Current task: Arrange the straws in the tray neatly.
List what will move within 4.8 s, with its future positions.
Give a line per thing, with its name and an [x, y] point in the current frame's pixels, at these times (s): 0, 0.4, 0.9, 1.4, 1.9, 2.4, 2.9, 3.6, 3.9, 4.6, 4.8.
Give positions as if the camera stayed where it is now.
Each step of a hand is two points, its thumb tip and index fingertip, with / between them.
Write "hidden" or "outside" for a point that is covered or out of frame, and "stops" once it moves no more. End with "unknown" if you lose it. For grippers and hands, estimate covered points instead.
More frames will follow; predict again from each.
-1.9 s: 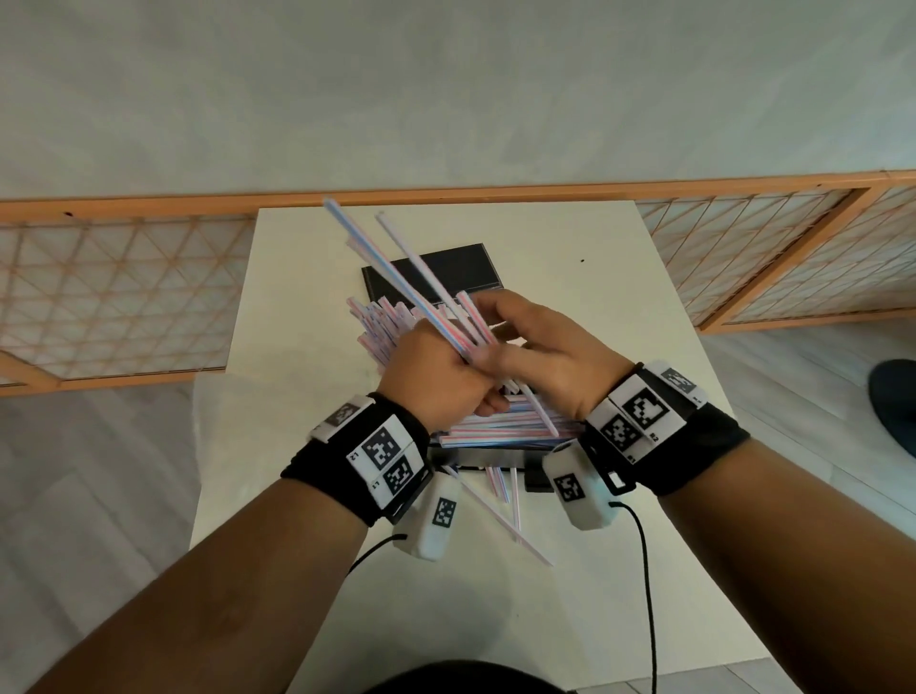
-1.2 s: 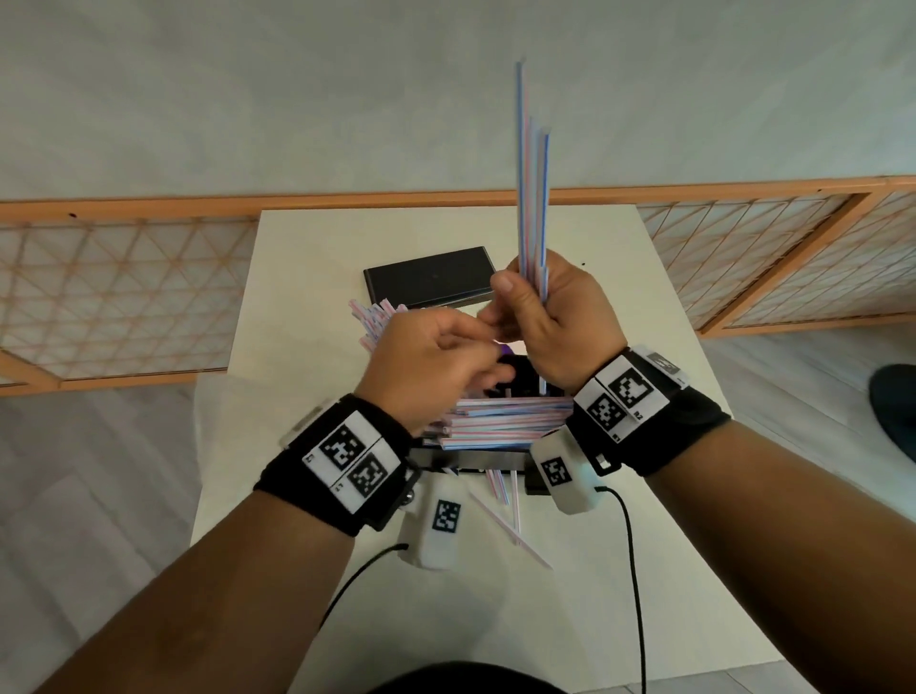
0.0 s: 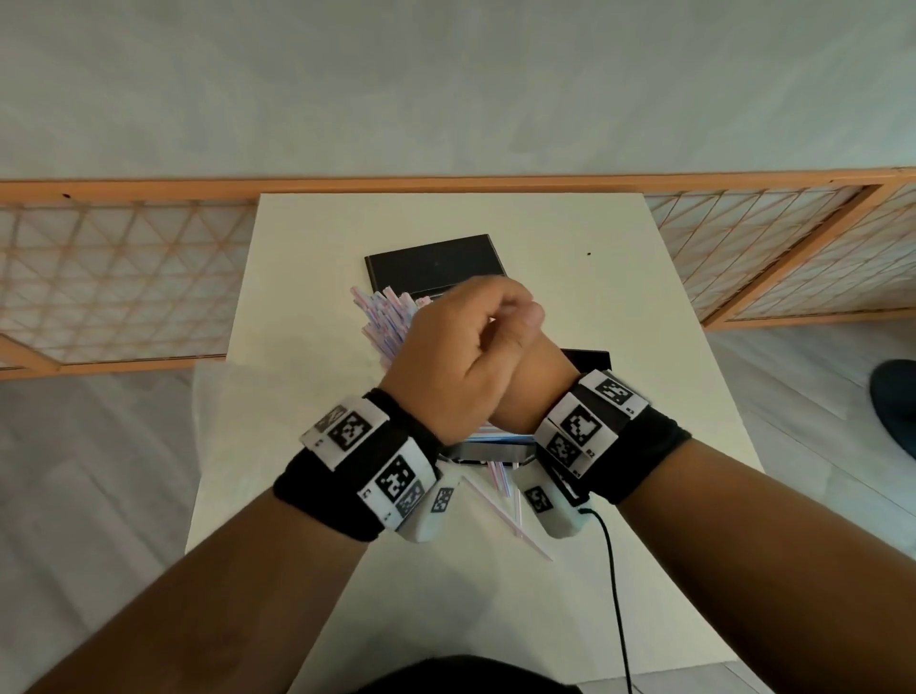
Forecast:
large bundle of striped straws: [389, 321] [389, 321] [389, 321] [389, 321] [389, 321] [389, 321] [420, 337] [433, 301] [408, 332] [409, 341] [409, 339]
thin bunch of striped straws: [469, 389] [466, 405] [511, 412] [508, 417] [521, 410] hidden hidden hidden hidden hidden hidden
left hand: [529, 308]/[533, 313] [432, 291]/[432, 302] [510, 429]/[490, 421] [491, 428]/[483, 434] [490, 428]/[482, 429] [488, 426]/[488, 419] [440, 362]/[362, 329] [469, 343]/[445, 300] [441, 365]/[397, 317] [464, 359]/[433, 336] [467, 360]/[443, 336]

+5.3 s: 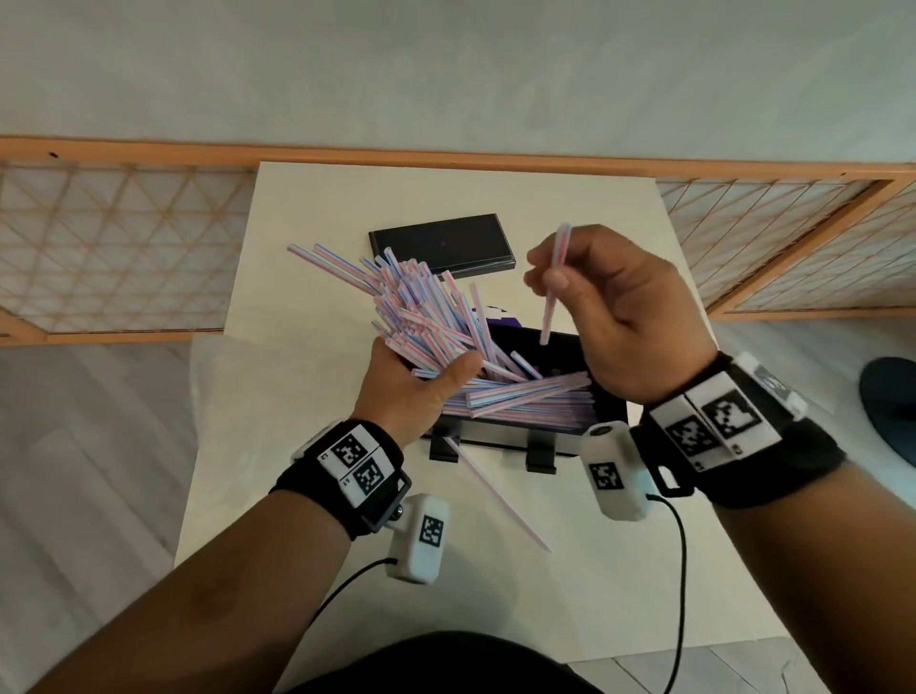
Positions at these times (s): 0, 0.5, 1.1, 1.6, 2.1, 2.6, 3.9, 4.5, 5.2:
large bundle of striped straws: [434, 326] [434, 327] [432, 324] [437, 324] [435, 327] [433, 327] [433, 312] [464, 302] [443, 338]
single pale pink straw: [498, 495] [498, 495] [498, 495] [498, 495] [462, 454] [462, 457] hidden hidden hidden
left hand: [479, 349]/[435, 322] [462, 325]/[438, 309] [469, 322]/[432, 309] [493, 364]/[447, 332] [488, 371]/[434, 337] [482, 363]/[453, 338] [472, 336]/[433, 296] [504, 320]/[481, 282] [470, 323]/[450, 301]
right hand: [550, 269]/[532, 258] [495, 402]/[509, 378] [481, 378]/[497, 333] [489, 424]/[502, 429] [479, 489]/[489, 473] [480, 479]/[482, 466] [503, 384]/[508, 390] [466, 387]/[475, 318] [435, 393]/[456, 320]

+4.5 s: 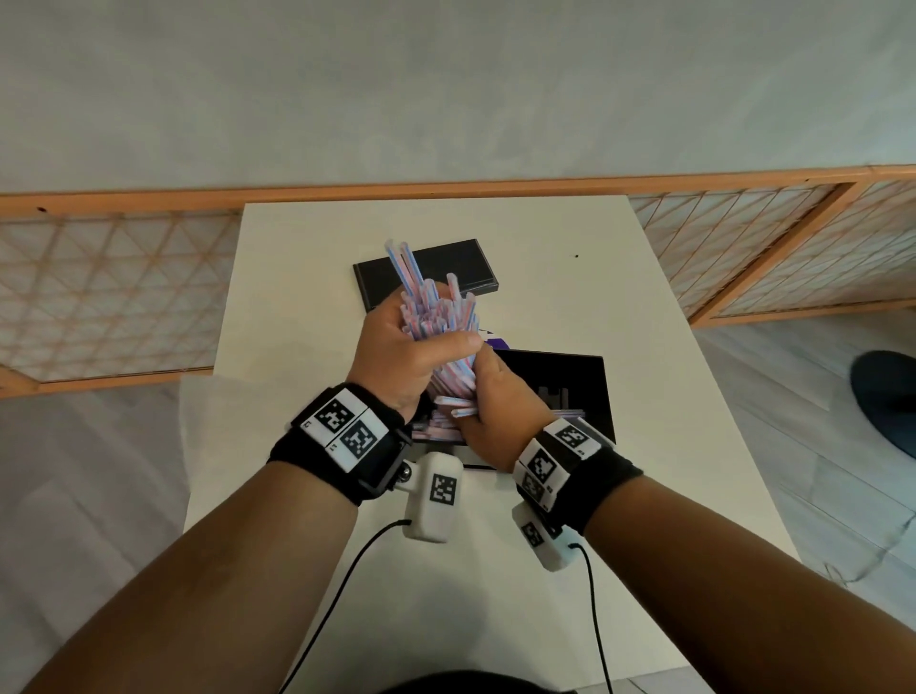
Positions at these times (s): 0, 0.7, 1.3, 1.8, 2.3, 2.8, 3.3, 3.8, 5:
large bundle of striped straws: [444, 329] [426, 366] [417, 373] [419, 371] [419, 370] [420, 366] [419, 366] [412, 358] [415, 366]
left hand: [482, 345]/[458, 310] [449, 350]/[430, 329] [407, 330]/[401, 331] [421, 323]/[402, 333] [414, 326]/[394, 338] [418, 326]/[396, 335] [411, 326]/[390, 332] [383, 326]/[376, 345] [437, 377]/[398, 363]
right hand: [453, 411]/[458, 343] [422, 419]/[440, 346] [467, 433]/[481, 394] [441, 439]/[472, 391] [436, 438]/[474, 388] [444, 435]/[465, 407] [441, 430]/[488, 415] [416, 411]/[440, 395] [436, 451]/[470, 426]

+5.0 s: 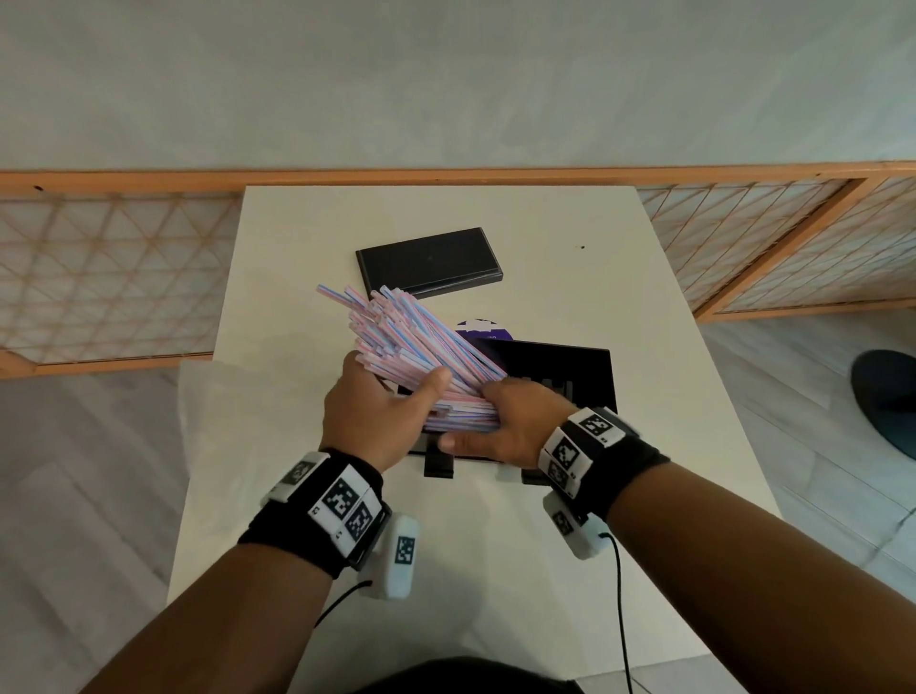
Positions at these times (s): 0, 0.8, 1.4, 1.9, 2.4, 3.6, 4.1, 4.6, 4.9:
large bundle of striped straws: [419, 355] [425, 348] [423, 347] [422, 343] [410, 342] [408, 321] [425, 327] stops
handful of striped straws: hidden hidden hidden hidden hidden [434, 323] [511, 244] [492, 395] [490, 401]
left hand: [442, 367]/[403, 351] [429, 376]/[433, 397] [443, 410]/[439, 413] [451, 425]/[447, 444] [436, 357]/[397, 362] [386, 292]/[386, 322] [370, 299]/[413, 338] [479, 349]/[469, 382] [474, 367]/[447, 394]
right hand: [440, 442]/[474, 417] [448, 440]/[490, 423] [439, 446]/[487, 400] [458, 425]/[497, 391] [444, 401]/[467, 385] [426, 358]/[432, 355] [465, 292]/[477, 302] [472, 404]/[468, 380] [445, 417]/[479, 395]

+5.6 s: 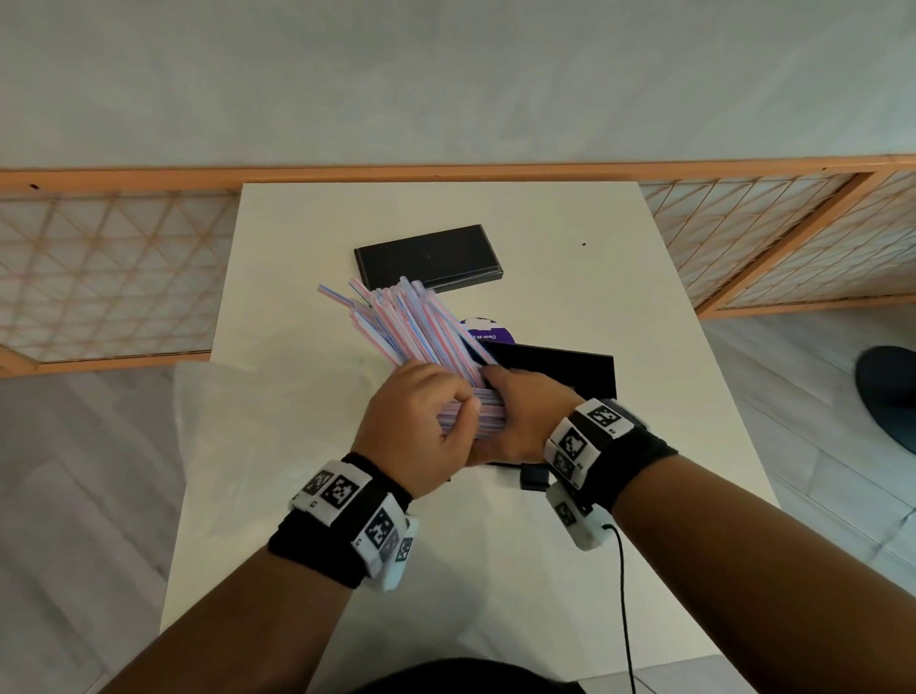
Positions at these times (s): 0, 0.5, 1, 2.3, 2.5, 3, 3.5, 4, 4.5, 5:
large bundle of striped straws: [422, 332] [408, 356] [415, 363] [424, 364] [408, 361] [422, 375] [422, 375] [422, 375] [409, 356] [416, 337]
left hand: [470, 395]/[461, 404] [412, 326]/[385, 310] [428, 347]/[409, 319] [420, 270]/[391, 265] [387, 249]/[373, 256] [470, 278]/[406, 192] [448, 289]/[425, 331] [368, 264]/[321, 255] [398, 384]/[334, 305] [473, 343]/[430, 309]
right hand: [449, 458]/[478, 394] [411, 454]/[427, 377] [408, 449]/[425, 363] [433, 398]/[461, 358] [418, 397]/[439, 361] [501, 333]/[464, 343] [488, 361]/[466, 378] [439, 448]/[484, 420] [456, 421]/[485, 395] [441, 403]/[456, 365]

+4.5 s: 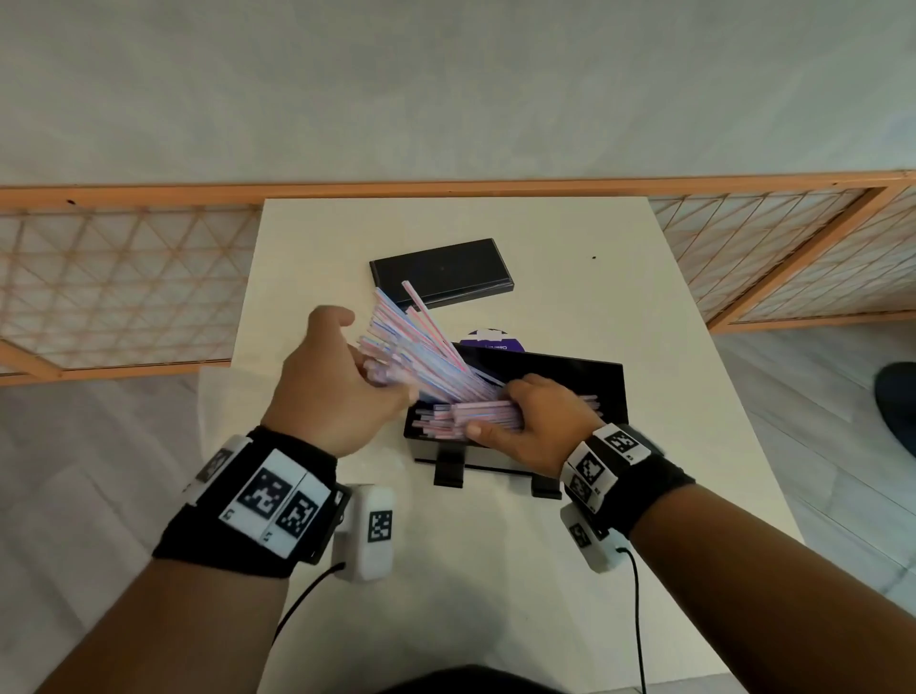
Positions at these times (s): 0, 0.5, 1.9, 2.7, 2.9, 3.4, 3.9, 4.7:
large bundle of striped straws: [426, 361] [434, 343] [478, 420] [471, 428] [460, 429] [478, 330] [516, 289] [498, 406]
left hand: [413, 390]/[353, 314] [486, 351]/[444, 318] [508, 466]/[474, 330] [435, 404]/[422, 380] [437, 402]/[419, 391] [453, 314]/[434, 338] [459, 282]/[455, 308] [482, 413]/[471, 395]
right hand: [469, 427]/[496, 403] [455, 410]/[469, 374] [447, 464]/[431, 401] [445, 474]/[432, 412] [429, 471]/[428, 423] [423, 375]/[428, 352] [453, 324]/[458, 295] [455, 454]/[496, 395]

